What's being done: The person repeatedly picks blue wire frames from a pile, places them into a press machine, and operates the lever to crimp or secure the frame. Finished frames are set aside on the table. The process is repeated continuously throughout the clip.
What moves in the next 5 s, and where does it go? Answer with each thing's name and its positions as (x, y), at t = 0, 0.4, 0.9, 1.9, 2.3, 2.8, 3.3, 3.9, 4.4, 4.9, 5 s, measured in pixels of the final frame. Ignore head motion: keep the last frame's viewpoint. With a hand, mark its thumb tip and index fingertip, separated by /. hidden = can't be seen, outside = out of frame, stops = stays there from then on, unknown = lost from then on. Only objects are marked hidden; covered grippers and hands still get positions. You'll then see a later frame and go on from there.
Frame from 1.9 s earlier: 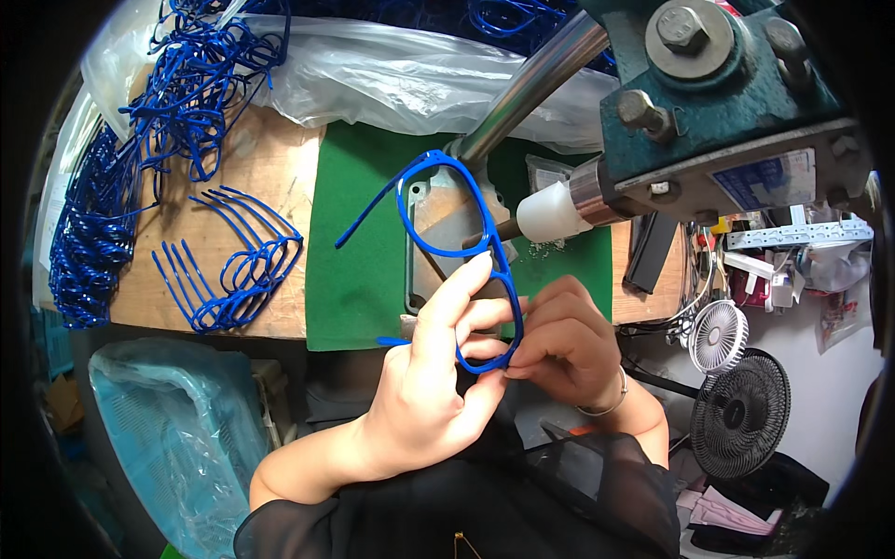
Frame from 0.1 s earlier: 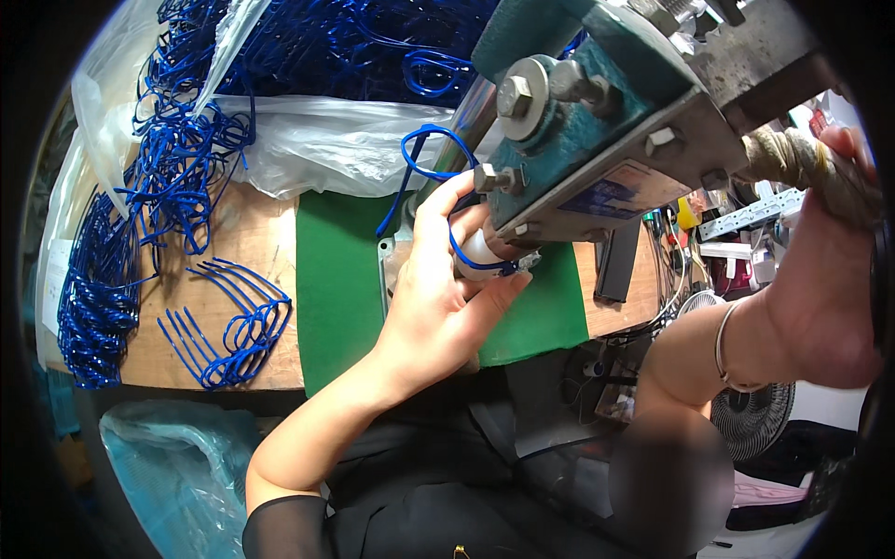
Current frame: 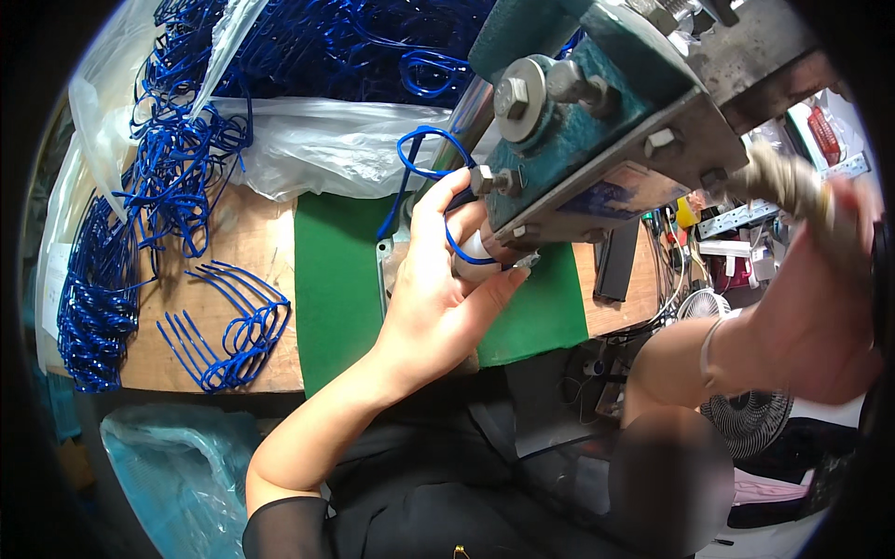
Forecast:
blue eyeglass frame: (460, 193) (464, 189) (405, 265) (441, 402) (450, 413) (458, 415) (464, 417) (488, 314) (503, 312) (479, 323) (475, 340)
cloth-wrapped press lever: (825, 210) (769, 303) hidden hidden hidden hidden hidden (821, 172) (776, 287) (819, 172) (819, 172)
left hand: (521, 278)/(475, 189) (525, 271)/(487, 200) (458, 371)/(389, 252) (466, 403)/(463, 352) (476, 424)/(472, 368) (482, 427)/(481, 371) (486, 428)/(483, 369) (509, 292)/(480, 240) (522, 290)/(477, 233) (493, 299)/(462, 247) (485, 313)/(458, 262)

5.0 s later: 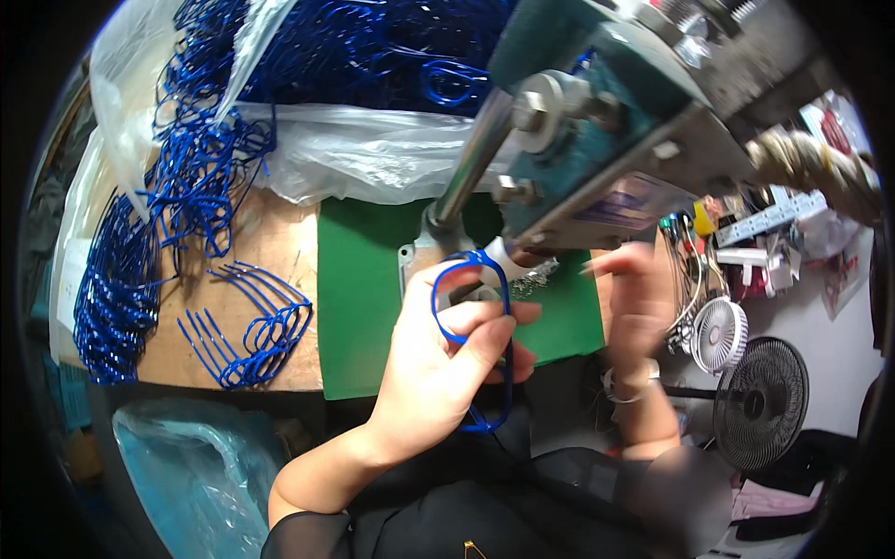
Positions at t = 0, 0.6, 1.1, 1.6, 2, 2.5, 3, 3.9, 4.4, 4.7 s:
blue eyeglass frame: (487, 342) (329, 302) hidden hidden hidden hidden hidden hidden hidden hidden
small nested stack of blue eyeglass frames: (257, 335) (257, 335) (264, 363) (291, 329) (250, 383) (95, 260) (107, 258) (105, 253) hidden hidden
tangled bunch of blue eyeglass frames: (203, 175) (203, 175) (203, 175) (203, 175) (203, 175) (215, 168) (220, 167) (216, 179) stops
left hand: (496, 315)/(472, 267) (342, 302)/(324, 274) (288, 377)/(287, 357) (318, 355)/(315, 329) (264, 414)/(265, 386) (116, 294)/(107, 262) (133, 260)/(132, 257) (117, 314)/(91, 330) (309, 275)/(277, 259) (290, 280)/(270, 264)
right hand: (622, 303)/(625, 261) (517, 322)/(516, 299) (521, 318)/(519, 298) (527, 316)/(527, 297) (485, 323)/(476, 312) (223, 251)/(225, 242) (263, 245)/(263, 236) (351, 373)/(327, 348) (484, 374)/(478, 359) (534, 339)/(532, 337)

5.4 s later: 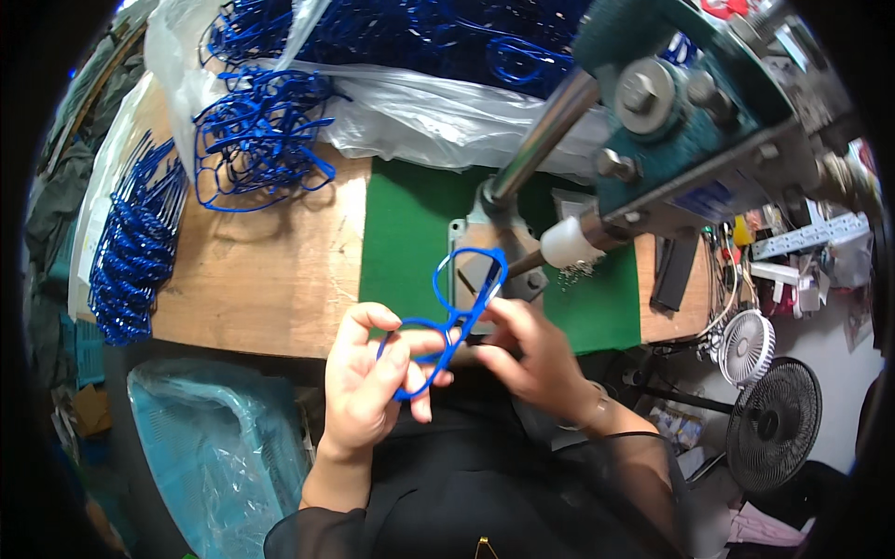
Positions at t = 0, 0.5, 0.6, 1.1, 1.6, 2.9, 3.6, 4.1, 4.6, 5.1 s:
blue eyeglass frame: (452, 327) (378, 305) (419, 290) (477, 274) (494, 278) (509, 288) (532, 192) (552, 183) (549, 181) (454, 256)
cloth-wrapped press lever: (847, 184) (847, 184) (847, 184) (847, 184) (847, 184) (847, 184) (847, 184) (836, 297) (851, 240) (857, 189)
left hand: (395, 346)/(386, 323) (415, 388)/(342, 279) (460, 375)/(382, 266) (518, 367)/(454, 261) (521, 371)/(487, 270) (522, 388)/(492, 283) (578, 295)/(529, 185) (590, 269)/(553, 168) (588, 275)/(559, 186) (505, 348)/(443, 240)
right hand: (482, 344)/(484, 309) (561, 312)/(561, 301) (570, 303)/(570, 291) (564, 300)/(569, 297) (575, 298)/(578, 301) (526, 385)/(531, 370) (722, 277)/(704, 269) unknown

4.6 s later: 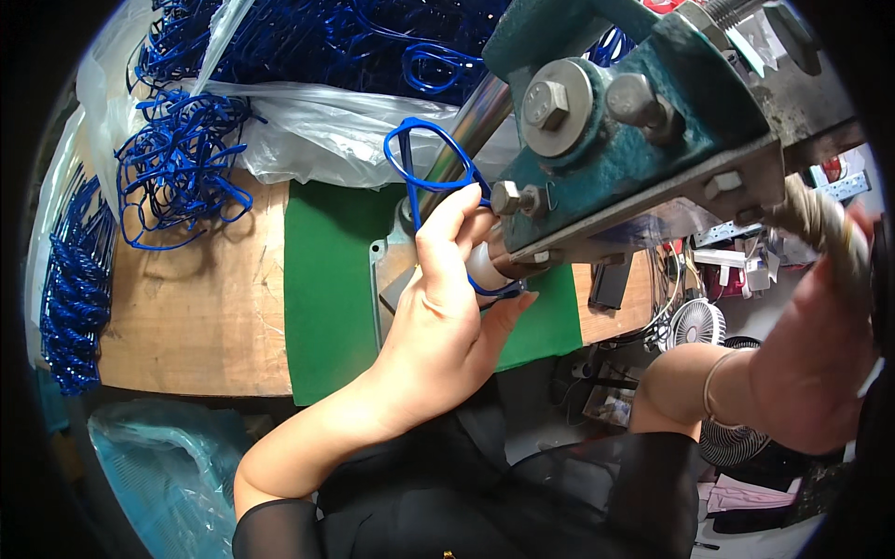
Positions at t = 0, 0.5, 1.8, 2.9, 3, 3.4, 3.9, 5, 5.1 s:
blue eyeglass frame: (466, 200) (366, 294) (428, 435) (452, 447) (455, 450) (456, 445) (453, 448) (508, 337) (511, 342)
cloth-wrapped press lever: (818, 252) (825, 193) hidden hidden hidden hidden hidden hidden hidden
left hand: (515, 296)/(476, 205) (428, 385)/(351, 276) (460, 442)/(458, 391) (481, 456)/(479, 405) (485, 457)/(483, 406) (482, 456)/(475, 396) (482, 456)/(477, 400) (521, 297)/(481, 250) (524, 302)/(479, 252)

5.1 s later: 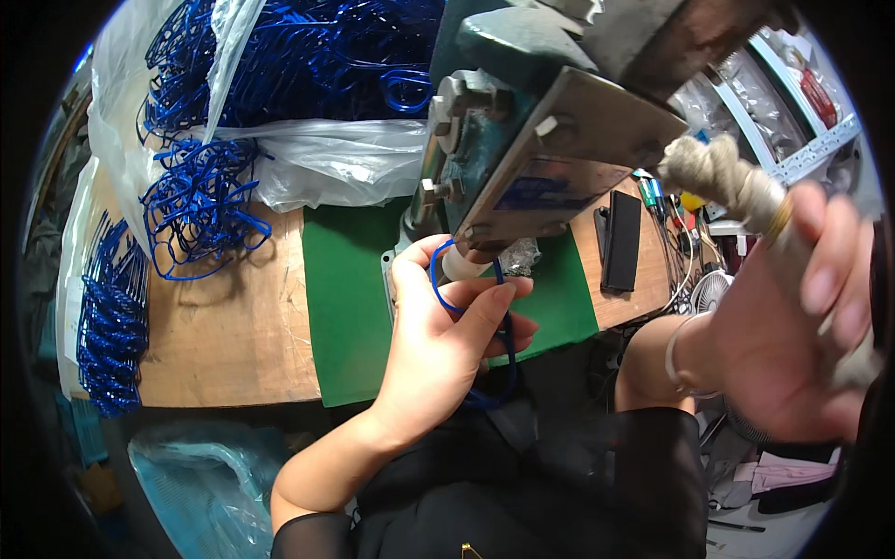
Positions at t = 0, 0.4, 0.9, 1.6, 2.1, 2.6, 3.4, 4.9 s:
blue eyeglass frame: (488, 320) (495, 318) (420, 340) (300, 362) stops
blue eyeglass frame: hidden hidden hidden hidden hidden hidden (259, 263) (428, 291)
cloth-wrapped press lever: hidden (751, 254) (763, 126) stops
tangled bunch of blue eyeglass frames: (200, 203) (200, 203) (200, 203) (199, 204) (199, 204) (252, 177) (236, 204) (236, 204)
left hand: (503, 285)/(463, 247) (502, 284)/(458, 238) (435, 319)/(417, 275) (278, 250)/(260, 243) (139, 270)/(140, 264) (208, 205)/(214, 204) (242, 319)/(195, 275) (469, 375)/(413, 293)

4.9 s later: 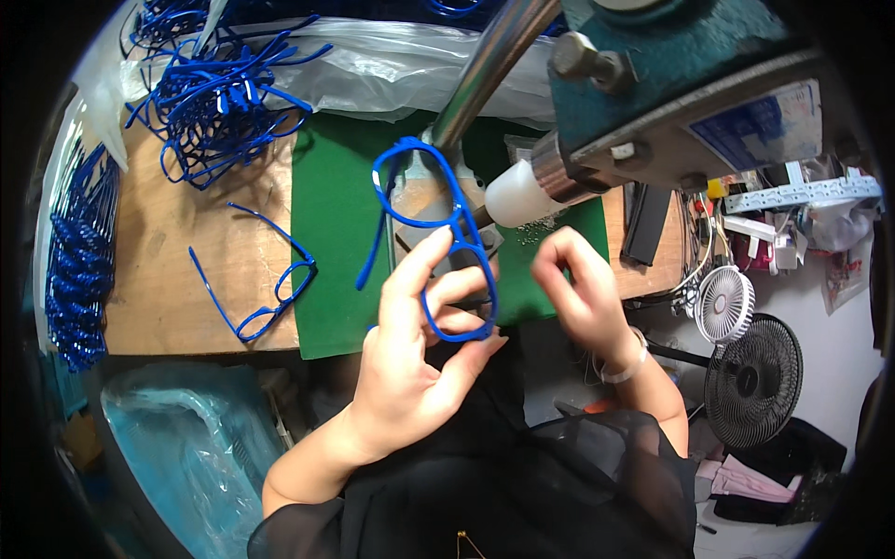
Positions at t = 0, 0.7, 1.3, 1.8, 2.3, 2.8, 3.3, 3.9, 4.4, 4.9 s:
blue eyeglass frame: (457, 231) (469, 239) (468, 245) (466, 246) (470, 245) (471, 246) (471, 248) (497, 125) (500, 117) (499, 114)
cloth-wrapped press lever: (853, 165) (853, 165) (853, 165) (853, 165) (853, 165) (853, 165) (853, 165) (853, 165) (857, 292) hidden
left hand: (492, 343)/(438, 231) (479, 353)/(443, 238) (495, 366)/(444, 243) (493, 366)/(442, 247) (495, 363)/(445, 247) (498, 363)/(450, 247) (498, 364)/(448, 248) (547, 252)/(481, 120) (569, 225)/(524, 135) (533, 240)/(479, 120)
right hand: (534, 269)/(537, 269) (491, 354)/(502, 334) (492, 357)/(501, 337) (488, 359)/(505, 339) (496, 353)/(509, 334) (498, 357)/(509, 337) (496, 357)/(502, 336) (822, 257)/(801, 215) unknown

